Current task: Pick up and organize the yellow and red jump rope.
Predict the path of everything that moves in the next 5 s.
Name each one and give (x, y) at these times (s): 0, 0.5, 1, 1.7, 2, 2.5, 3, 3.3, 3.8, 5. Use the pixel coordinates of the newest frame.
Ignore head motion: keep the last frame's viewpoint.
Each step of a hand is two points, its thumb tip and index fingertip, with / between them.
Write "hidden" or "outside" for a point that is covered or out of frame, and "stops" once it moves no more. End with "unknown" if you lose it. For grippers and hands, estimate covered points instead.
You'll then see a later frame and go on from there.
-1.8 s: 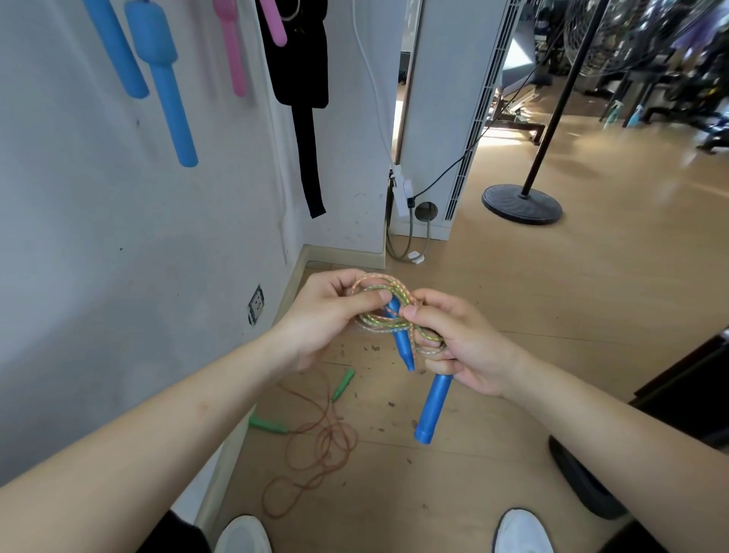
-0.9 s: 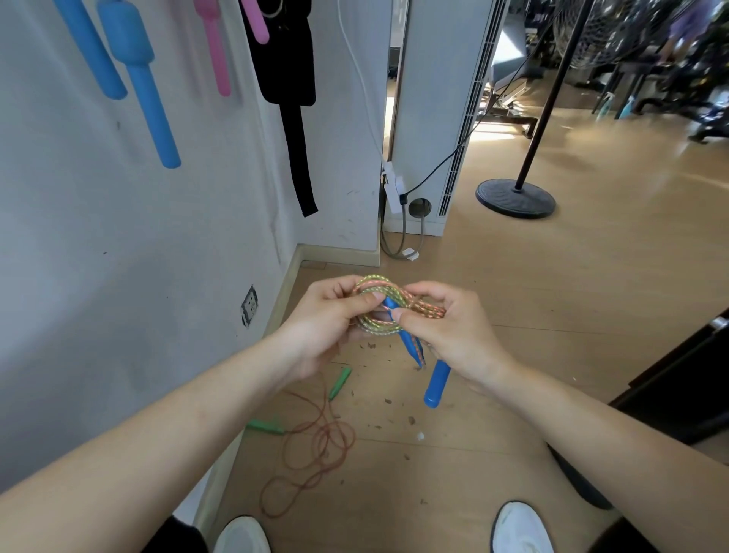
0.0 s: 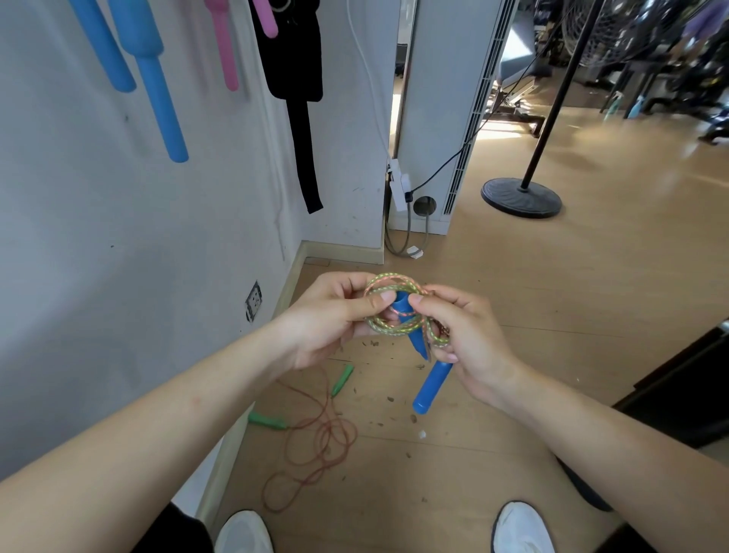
yellow and red jump rope with blue handles: (408, 316) (403, 311) (407, 313) (400, 318) (415, 307) (416, 287) (391, 316) (389, 317) (386, 306) (371, 315)
left hand: (392, 297)/(401, 297) (389, 290)/(404, 295) (388, 294)/(394, 281) (388, 311)/(388, 293) (371, 271)/(361, 259) (401, 312)/(388, 324) (389, 293)/(396, 304) (390, 295)/(386, 306) (382, 281)/(383, 289) (374, 281)/(363, 292)
right hand: (413, 302)/(411, 315) (409, 301)/(403, 305) (417, 293)/(404, 297) (407, 307)/(402, 314) (423, 301)/(417, 311) (427, 280)/(419, 288) (398, 318)/(396, 321) (408, 305)/(396, 297) (413, 287)/(430, 285) (390, 348)/(396, 342)

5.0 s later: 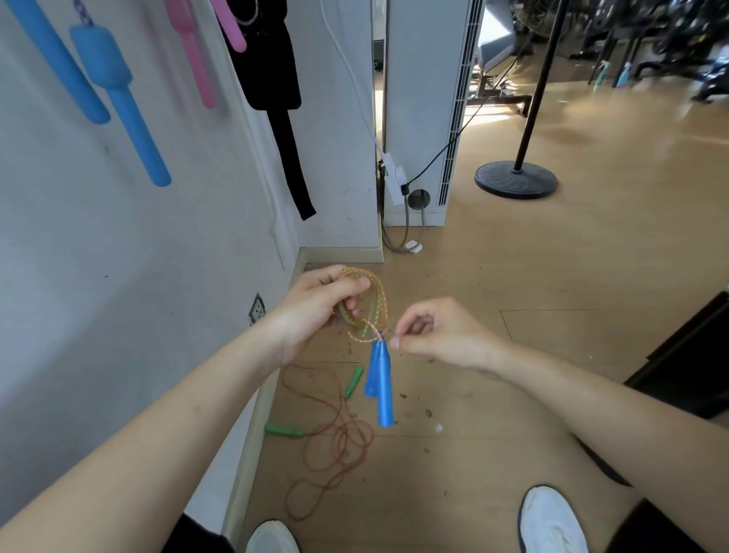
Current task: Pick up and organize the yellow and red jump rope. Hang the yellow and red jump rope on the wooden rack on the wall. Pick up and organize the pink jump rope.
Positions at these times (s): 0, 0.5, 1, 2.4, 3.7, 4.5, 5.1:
yellow and red jump rope with blue handles: (367, 317) (354, 314) (279, 218) outside outside stops
pink jump rope with green handles: (339, 436) (339, 436) (339, 436) (339, 436) (339, 436) (339, 436) (342, 408)
left hand: (367, 283)/(357, 295) (361, 289)/(354, 296) (233, 142)/(226, 109) outside unknown
right hand: (391, 347)/(397, 340) (360, 298)/(348, 278) (280, 151)/(267, 155) outside outside (425, 362)/(426, 362) (397, 452)/(394, 448)

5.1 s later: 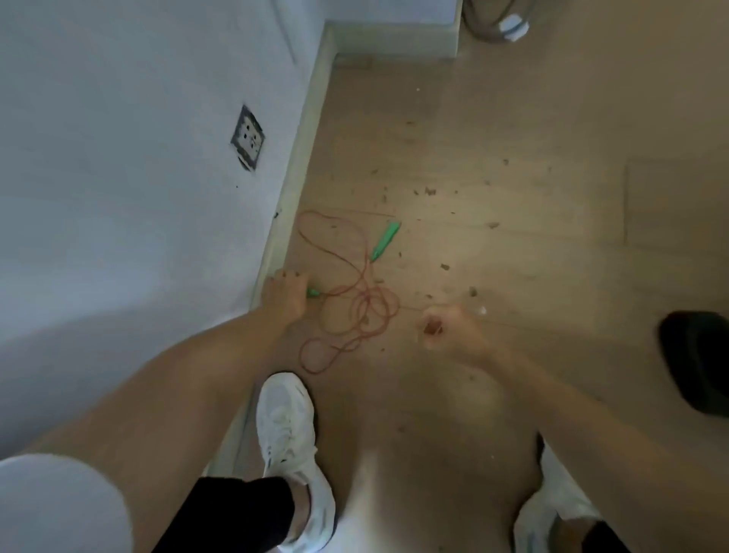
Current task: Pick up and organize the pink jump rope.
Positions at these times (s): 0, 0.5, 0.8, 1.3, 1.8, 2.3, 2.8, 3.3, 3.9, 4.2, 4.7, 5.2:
pink jump rope with green handles: (355, 299) (388, 290) (402, 308) (392, 406) hidden (537, 40) (439, 270) (515, 400) (398, 307) (425, 274) outside (626, 183)
left hand: (309, 293)/(303, 285) (412, 328)/(412, 322) (415, 374)/(416, 366) (406, 266)/(419, 181) (402, 305)/(378, 308) (234, 136)/(233, 168) (290, 156)/(275, 186) (460, 156)/(437, 245) (167, 10)/(197, 81) (255, 142)/(280, 200) (235, 198)/(241, 203) (308, 164)/(303, 190)
right hand: (423, 342)/(420, 337) (436, 277)/(404, 313) (443, 277)/(433, 288) (475, 243)/(460, 279) unknown

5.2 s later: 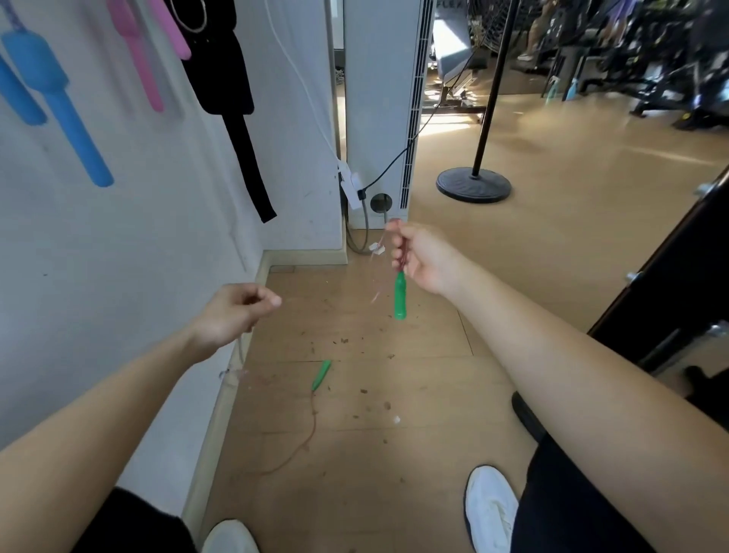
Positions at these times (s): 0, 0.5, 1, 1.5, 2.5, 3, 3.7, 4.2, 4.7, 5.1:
pink jump rope with green handles: (370, 285) (336, 321) (328, 329) (374, 249) (339, 324) (336, 331) (405, 272) (362, 299) (372, 263) (401, 242)
left hand: (279, 299)/(276, 309) (301, 267)/(299, 277) (280, 292)/(271, 308) (278, 326)/(270, 336) (317, 314)/(315, 336) (297, 291)/(304, 316) (215, 363)/(212, 359) (294, 310)/(303, 294) (326, 328)/(330, 333) (274, 305)/(272, 310)
right hand: (396, 231)/(384, 230) (337, 286)/(328, 297) (336, 283)/(335, 294) (423, 211)/(419, 214) (360, 269)/(351, 275) (339, 293)/(347, 312) (408, 230)/(403, 248) (362, 254)/(363, 272) (396, 213)/(394, 230) (442, 211)/(435, 213)

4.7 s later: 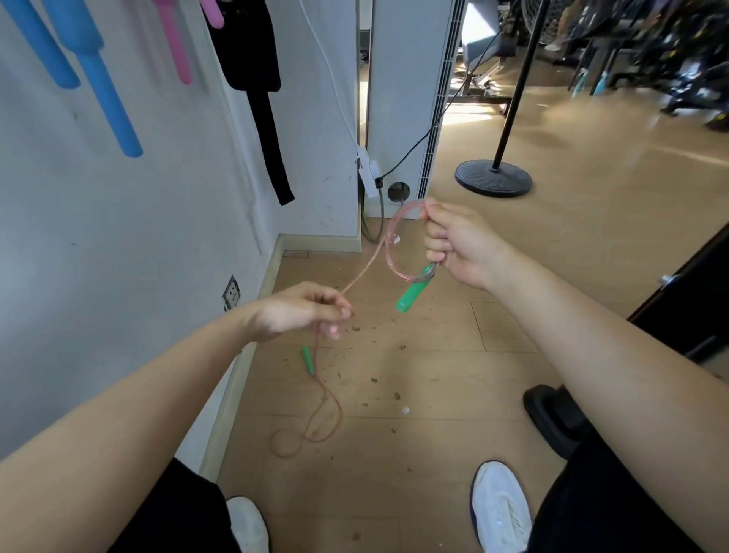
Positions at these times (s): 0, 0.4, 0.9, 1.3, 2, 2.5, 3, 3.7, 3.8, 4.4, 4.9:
pink jump rope with green handles: (399, 251) (428, 231) (388, 278) (352, 317) (364, 277) (391, 275) (384, 285) (358, 327) (361, 320) (391, 229) (417, 236)
left hand: (349, 314)/(351, 319) (294, 288)/(293, 294) (343, 310)/(343, 310) (339, 288)/(336, 289) (296, 274)/(300, 292) (257, 295)/(256, 302) (325, 314)/(326, 319) (353, 301)/(336, 285) (346, 301)/(330, 290) (283, 271)/(278, 292) (282, 280)/(280, 290)
right hand: (426, 200)/(425, 217) (473, 200)/(466, 201) (397, 243)/(384, 247) (351, 287)/(342, 297) (385, 240)/(385, 250) (417, 246)/(414, 250) (390, 252)/(379, 260) (346, 289)/(347, 300) (349, 290)/(352, 306) (421, 188)/(421, 201) (442, 199)/(437, 202)

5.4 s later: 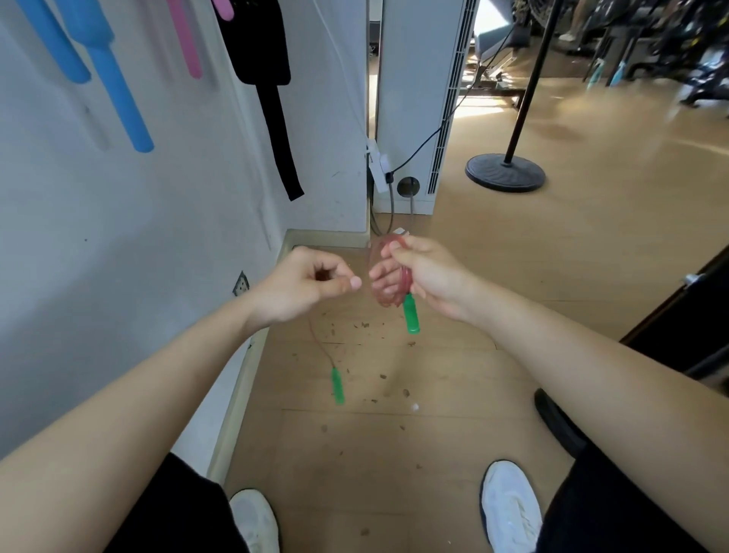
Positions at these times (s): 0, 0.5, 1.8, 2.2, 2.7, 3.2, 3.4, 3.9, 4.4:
pink jump rope with green handles: (390, 276) (366, 326) (371, 271) (377, 268) (381, 267) (365, 263) (357, 270) (357, 264) (359, 280)
left hand: (360, 281)/(353, 294) (354, 291)/(346, 285) (317, 253)/(317, 272) (318, 255)/(313, 268) (331, 284)/(323, 295) (347, 298)/(356, 293) (342, 267)/(344, 268) (331, 239)/(331, 254) (343, 242)/(318, 268)
right hand: (390, 248)/(381, 258) (360, 287)/(362, 305) (391, 242)/(392, 261) (395, 241)/(391, 263) (395, 246)/(392, 258) (387, 237)/(393, 251) (375, 249)/(382, 263) (377, 247)/(375, 260) (372, 268)/(380, 286)

